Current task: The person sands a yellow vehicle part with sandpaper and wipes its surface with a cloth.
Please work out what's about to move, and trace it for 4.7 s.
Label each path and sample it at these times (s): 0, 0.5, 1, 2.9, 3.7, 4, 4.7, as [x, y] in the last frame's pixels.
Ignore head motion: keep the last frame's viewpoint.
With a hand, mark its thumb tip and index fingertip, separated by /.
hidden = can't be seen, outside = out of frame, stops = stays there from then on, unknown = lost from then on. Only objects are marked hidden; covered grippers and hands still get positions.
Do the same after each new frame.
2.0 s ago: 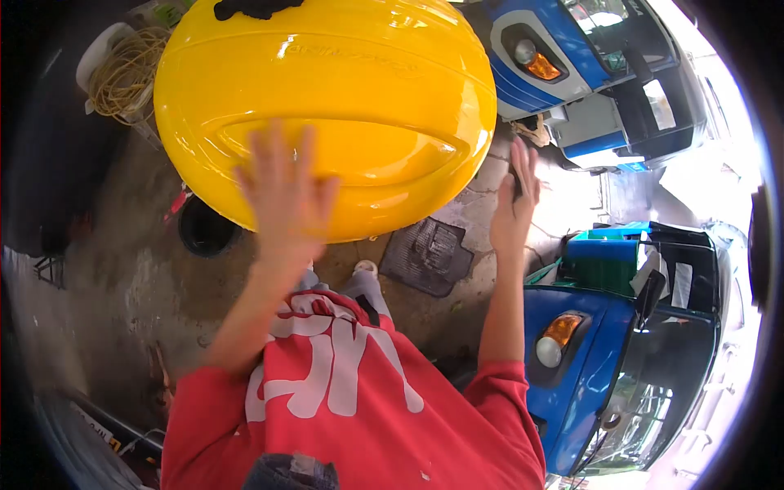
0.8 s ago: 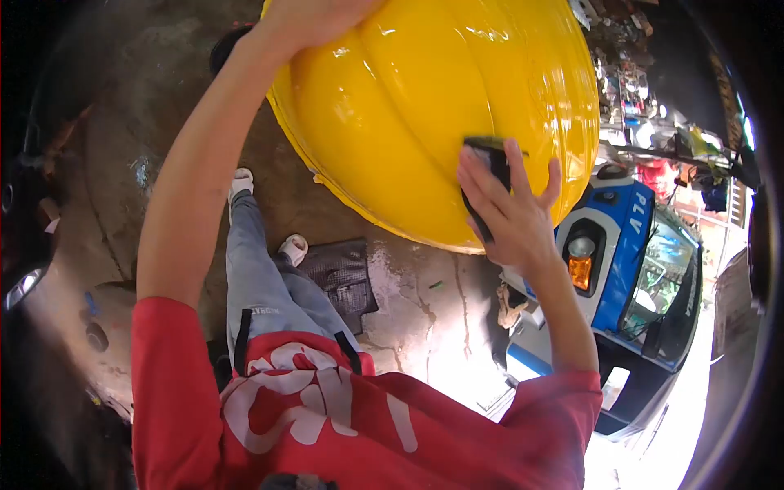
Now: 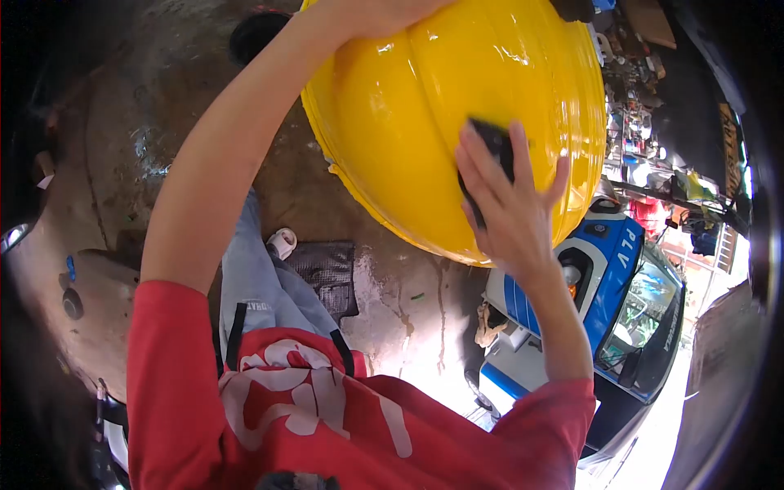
black sandpaper: [488, 164] [590, 269] [494, 152] hidden [488, 140] [485, 122] [492, 127]
left hand: outside [447, 33]/outside [461, 9]/outside unknown
right hand: [465, 197]/[458, 151] [585, 269]/[598, 236] [485, 192]/[468, 137] unknown

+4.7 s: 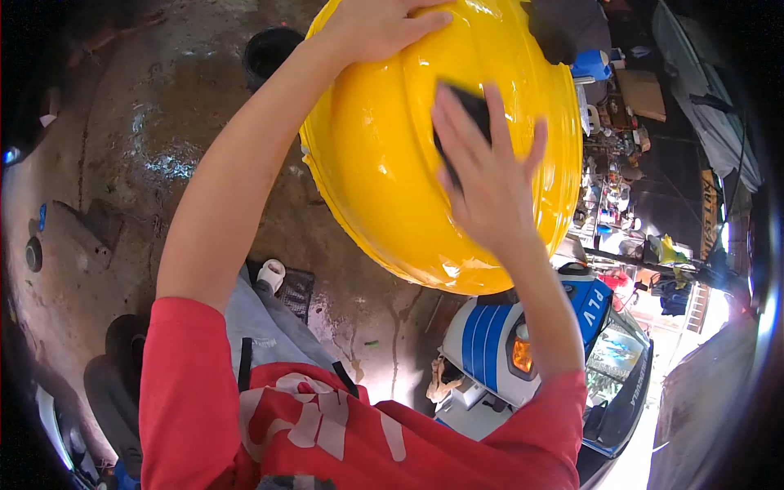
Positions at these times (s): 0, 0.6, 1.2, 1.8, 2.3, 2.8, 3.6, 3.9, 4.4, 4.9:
black sandpaper: [462, 126] [447, 74] [449, 53] [445, 31] [456, 82] [470, 38] [455, 5] [452, 45] outside [452, 5]
left hand: [444, 16]/outside outside [405, 2]/outside [404, 1]/outside [403, 4]/outside [406, 12]/outside [403, 8]/outside [402, 8]/outside [401, 6]/outside outside
right hand: [451, 175]/[436, 122] [431, 124]/[419, 64] [427, 102]/[423, 47] [429, 61]/[425, 21] [432, 106]/[434, 59] [440, 59]/[451, 20] [430, 31]/outside [423, 69]/[430, 30] [436, 27]/outside [429, 44]/[437, 9]

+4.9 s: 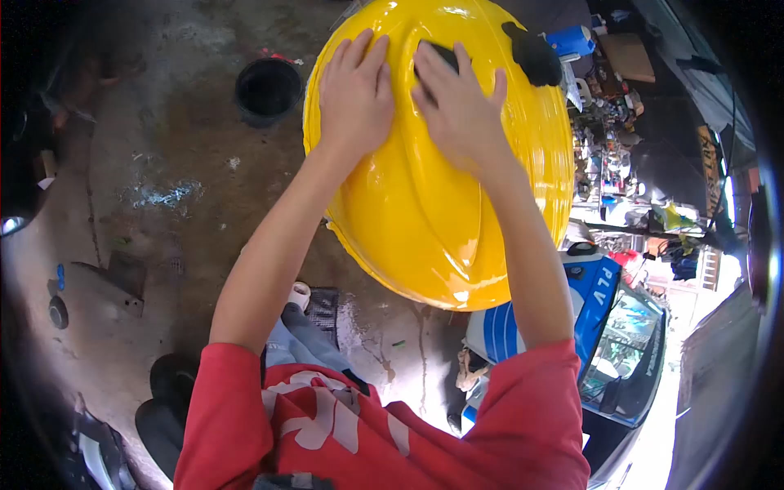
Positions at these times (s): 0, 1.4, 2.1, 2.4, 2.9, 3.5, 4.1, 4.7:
black sandpaper: [436, 66] [432, 366] [173, 333] [140, 170] [169, 95] [210, 90] [181, 86] [150, 135]
black cloth: [533, 55] [542, 62] [440, 40] [426, 104] [251, 68] [265, 66] [278, 65] [395, 28]
left hand: [382, 67]/[381, 39] [535, 69]/[554, 49] [435, 51]/[451, 50] [413, 110]/[432, 101] [243, 66]/[260, 72] [256, 105]/[271, 111] [294, 55]/[296, 62] [380, 41]/[443, 37]
right hand: [419, 113]/[423, 71] [438, 383]/[422, 384] [163, 340]/[184, 338] [130, 174]/[148, 178] [164, 99]/[165, 95] [208, 91]/[207, 88] [175, 93]/[177, 91] [146, 145]/[149, 136]

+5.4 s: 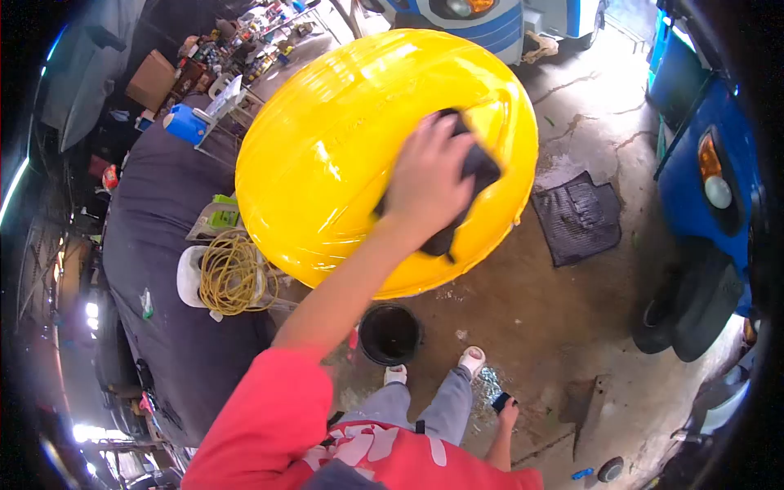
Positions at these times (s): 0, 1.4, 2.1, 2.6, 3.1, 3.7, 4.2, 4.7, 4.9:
black sandpaper: [502, 403] [442, 420] [395, 428] [446, 426] [421, 416] [320, 173] [329, 192] [370, 146] [366, 155]
black cloth: [443, 181] [275, 130] [359, 194] [262, 162] [410, 107] [327, 91] stops
left hand: [465, 172]/[466, 135] [282, 110]/[279, 95] [388, 180]/[385, 161] [260, 139]/[253, 135] [443, 113]/[455, 91] [344, 79]/[346, 58] stops
right hand: [513, 394]/[505, 400] [447, 417]/[443, 422] [401, 428]/[395, 431] [455, 421]/[452, 425] [428, 415]/[426, 415] [309, 192]/[322, 162] [321, 188]/[342, 168] [354, 159]/[375, 137] [355, 162]/[373, 138]

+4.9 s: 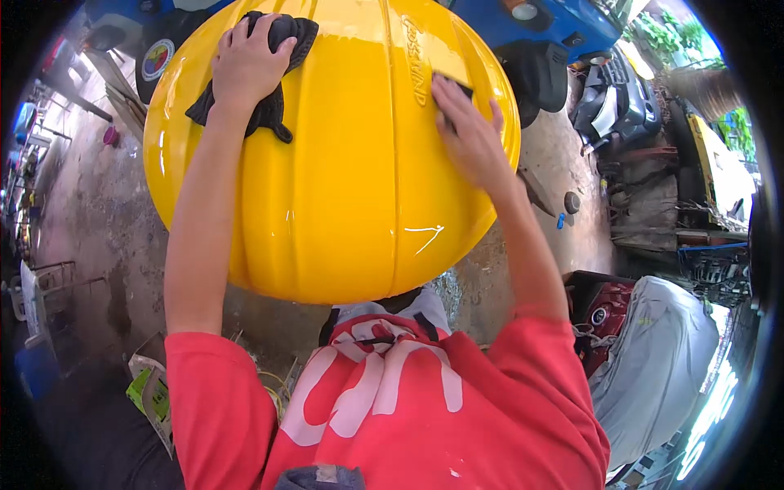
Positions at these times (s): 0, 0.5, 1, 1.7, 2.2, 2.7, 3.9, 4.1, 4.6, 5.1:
black sandpaper: [452, 96] [453, 97] [456, 152] [442, 165] [426, 166] [441, 252] [470, 222] [472, 218] [422, 280] [495, 281]
left hand: [288, 41]/[272, 15] [286, 40]/[272, 14] [311, 38]/[298, 8] [396, 89]/[413, 68] [395, 85]/[406, 62] [395, 87]/[403, 60] unknown
right hand: [436, 110]/[433, 79] [437, 112]/[435, 81] [429, 181]/[440, 141] [415, 195]/[424, 157] [406, 196]/[411, 151] [414, 258]/[431, 215] [427, 241]/[462, 208] [425, 238]/[458, 204] [411, 292]/[436, 253] [502, 281]/[499, 269]

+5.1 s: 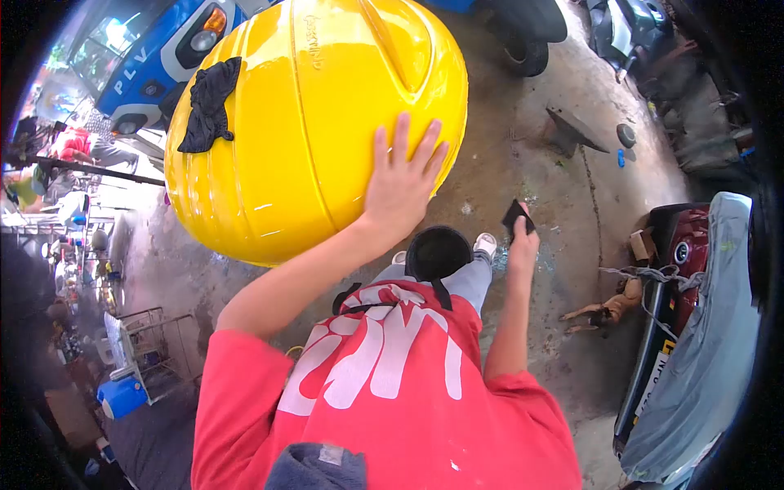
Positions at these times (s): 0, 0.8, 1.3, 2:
black sandpaper: [517, 219] [384, 208] [403, 174] [359, 208]
left hand: [429, 191]/[439, 151] [324, 178]/[330, 140] [304, 167]/[309, 132] [305, 165]/[302, 132]
right hand: [522, 216]/[519, 206] [386, 221]/[390, 176] [380, 222]/[379, 179] [354, 252]/[337, 216]

